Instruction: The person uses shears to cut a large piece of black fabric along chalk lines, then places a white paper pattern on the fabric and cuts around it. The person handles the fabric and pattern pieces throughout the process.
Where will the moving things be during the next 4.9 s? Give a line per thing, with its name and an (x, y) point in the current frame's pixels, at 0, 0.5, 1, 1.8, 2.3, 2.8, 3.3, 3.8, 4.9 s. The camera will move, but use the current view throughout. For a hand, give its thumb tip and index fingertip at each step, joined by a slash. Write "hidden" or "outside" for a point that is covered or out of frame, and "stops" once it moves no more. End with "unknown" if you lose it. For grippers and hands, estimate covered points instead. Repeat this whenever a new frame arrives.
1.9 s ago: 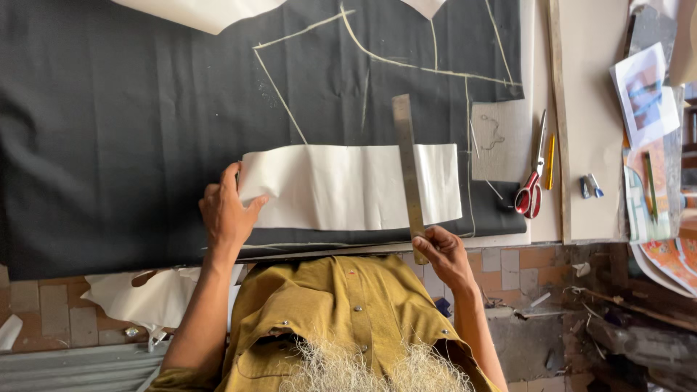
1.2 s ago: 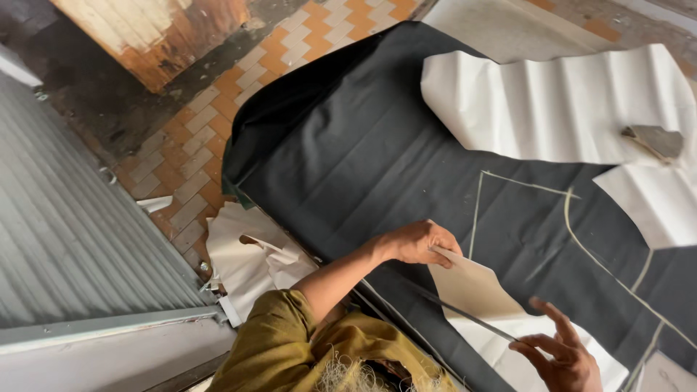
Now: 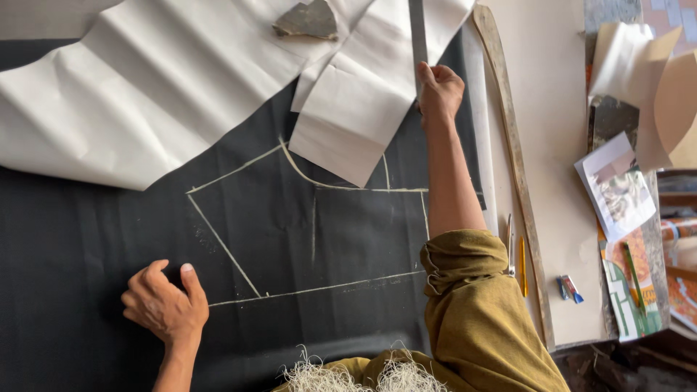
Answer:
red-handled shears: (510, 248) (510, 248) (510, 248) (510, 248) (502, 262) outside outside outside (442, 347)
rectangular white paper pattern: (365, 93) (358, 102) (541, 170) (564, 325) stops
curved white paper pattern: (310, 82) (315, 77) (489, 125) (525, 275) stops
steel ruler: (418, 38) (410, 34) (550, 96) (583, 191) (583, 191) hidden hidden hidden hidden
left hand: (189, 265)/(162, 263) (192, 269)/(165, 263) (185, 267)/(165, 267) (317, 335)/(302, 309) (405, 342)/(405, 303) (402, 343)/(417, 314) (416, 358)/(435, 343) (415, 355)/(434, 339) (412, 350)/(417, 309)
right hand: (419, 49)/(418, 65) (409, 57)/(411, 69) (560, 134)/(564, 142) (548, 223)/(566, 208) (498, 292)/(505, 298) outside outside outside (429, 375)/(438, 385)

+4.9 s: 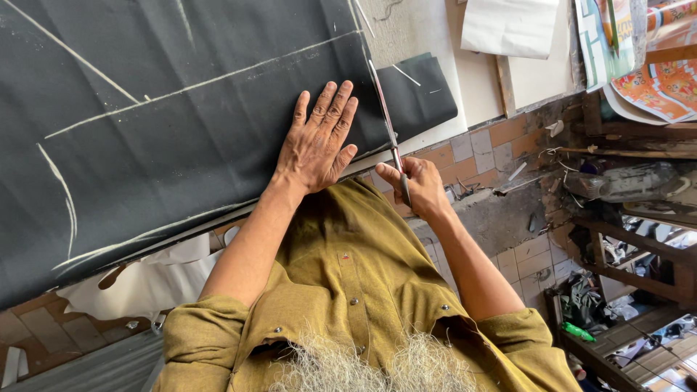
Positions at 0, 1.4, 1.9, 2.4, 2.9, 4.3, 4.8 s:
red-handled shears: (393, 144) (385, 118) (391, 126) (386, 109) (381, 93) (362, 24) (359, 13)
large black chalk-marked fabric: (169, 103) (169, 103) (149, 94) (148, 86) (143, 94) (129, 78) (124, 75)
left hand: (355, 145)/(352, 96) (363, 161)/(350, 96) (326, 143)/(327, 87) (331, 147)/(343, 98) (335, 150)/(343, 98) (332, 151)/(357, 116) (332, 152)/(356, 120)
right hand: (378, 167)/(394, 183) (369, 137)/(388, 159) (398, 142)/(401, 172) (380, 126)/(388, 153) (367, 114)/(385, 139) (348, 38)/(368, 77) (333, 16)/(358, 63)

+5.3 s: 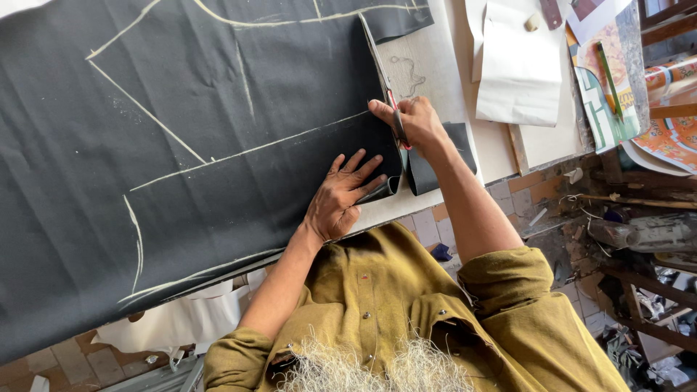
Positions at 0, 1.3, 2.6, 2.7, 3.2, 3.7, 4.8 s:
red-handled shears: (388, 89) (449, 157) (449, 120) (450, 120) (457, 119) (478, 202) (459, 170)
large black chalk-marked fabric: (191, 142) (202, 127) (226, 101) (227, 100) (234, 147) stops
small black fabric offcut: (446, 155) (453, 146) (454, 109) stops
left hand: (366, 202)/(387, 175) (366, 177)/(360, 168) (379, 130)/(365, 115) (380, 130)/(365, 117) (393, 163)/(371, 135) (395, 187)/(385, 144) (399, 211)/(380, 199)
right hand: (361, 97)/(387, 126) (436, 193)/(449, 205) (453, 150)/(469, 161) (453, 150)/(470, 161) (456, 147)/(465, 158) (501, 227)/(505, 229) (491, 172)/(501, 168)

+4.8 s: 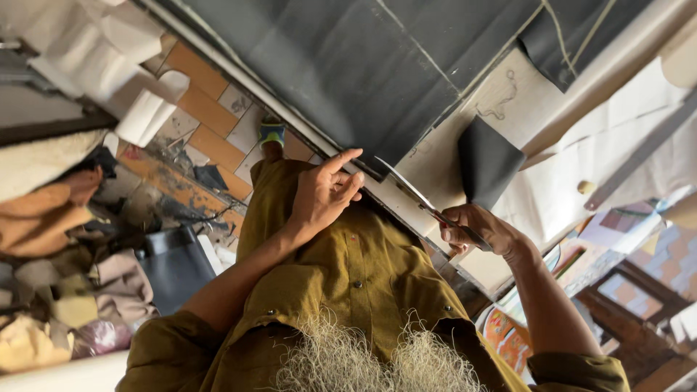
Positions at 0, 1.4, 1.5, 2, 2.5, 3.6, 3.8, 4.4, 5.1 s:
red-handled shears: (427, 207) (418, 199) (414, 199) (401, 189) (383, 175) (344, 149) (332, 143) (302, 120) (272, 89)
large black chalk-marked fabric: (381, 54) (412, 67) (411, 65) (398, 30) stops
thin green-backed fabric strip: hidden hidden hidden (353, 168) (350, 170) (326, 159) (320, 157) (312, 152) (309, 151)
left hand: (362, 175)/(359, 151) (374, 174)/(377, 179) (375, 175)/(377, 181) (372, 179)/(371, 187) (369, 185)/(370, 189) (357, 196)/(356, 203) (355, 197)/(353, 204) (352, 199)/(349, 208) (350, 202)/(346, 211)
right hand: (445, 235)/(449, 241) (423, 226)/(442, 232) (416, 220)/(435, 227) (400, 214)/(423, 219) (381, 204)/(403, 209) (341, 175)/(371, 186) (329, 163)/(360, 176) (303, 141)/(340, 162) (273, 107)/(308, 135)

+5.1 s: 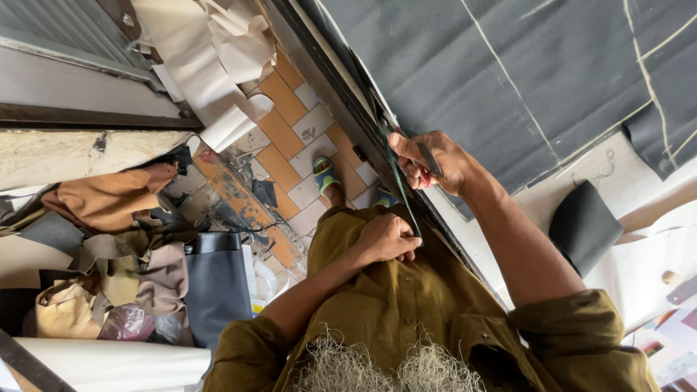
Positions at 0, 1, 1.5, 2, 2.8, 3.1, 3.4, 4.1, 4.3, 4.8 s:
red-handled shears: (395, 125) (370, 82) (361, 68) (346, 52) (346, 78) (498, 198) (551, 245) (455, 266) (417, 275) (429, 254)
large black chalk-marked fabric: (512, 82) (512, 82) (512, 82) (512, 82) (512, 82) (512, 82) (463, 10) outside outside (469, 10)
thin green-backed fabric strip: (400, 185) (389, 165) (384, 152) (376, 137) (344, 141) (310, 47) (313, 23) stops
left hand: (421, 241)/(413, 249) (423, 241)/(414, 247) (425, 241)/(416, 247) (425, 242)/(413, 247) (336, 203)/(329, 206) (236, 121)/(221, 88) (429, 170)/(440, 166) (441, 172)/(433, 175) (449, 177)/(441, 174) (449, 180)/(450, 180)
right hand: (395, 140)/(412, 170) (365, 96)/(390, 124) (346, 77)/(379, 103) (327, 57)/(360, 87) (333, 102)/(355, 123) (483, 230)/(481, 236) (529, 262)/(529, 279) (430, 274)/(419, 283) (399, 279)/(382, 285) (411, 257)/(394, 266)

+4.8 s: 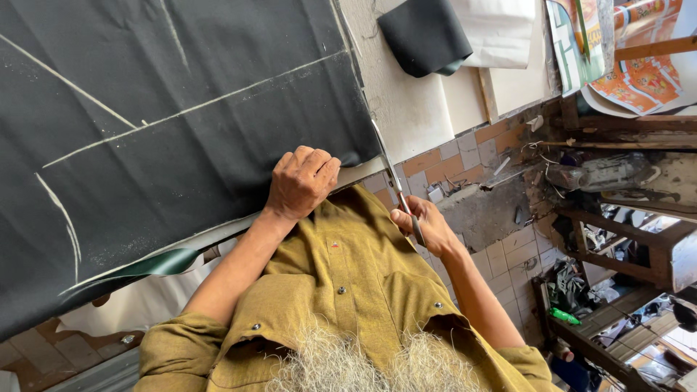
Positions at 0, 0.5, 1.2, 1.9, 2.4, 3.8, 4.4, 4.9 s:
red-handled shears: (399, 188) (396, 190) (396, 191) (388, 170) (384, 151) (372, 122) (366, 98) (360, 77)
large black chalk-marked fabric: (169, 120) (166, 122) (163, 119) (160, 116) (154, 113) hidden (139, 102) (136, 103)
right hand: (394, 215)/(400, 218) (393, 217)/(398, 224) (390, 214)/(398, 230) (381, 194)/(393, 214) (373, 171)/(389, 192) (360, 140)/(374, 163) (351, 114)/(364, 142) (345, 88)/(364, 120)

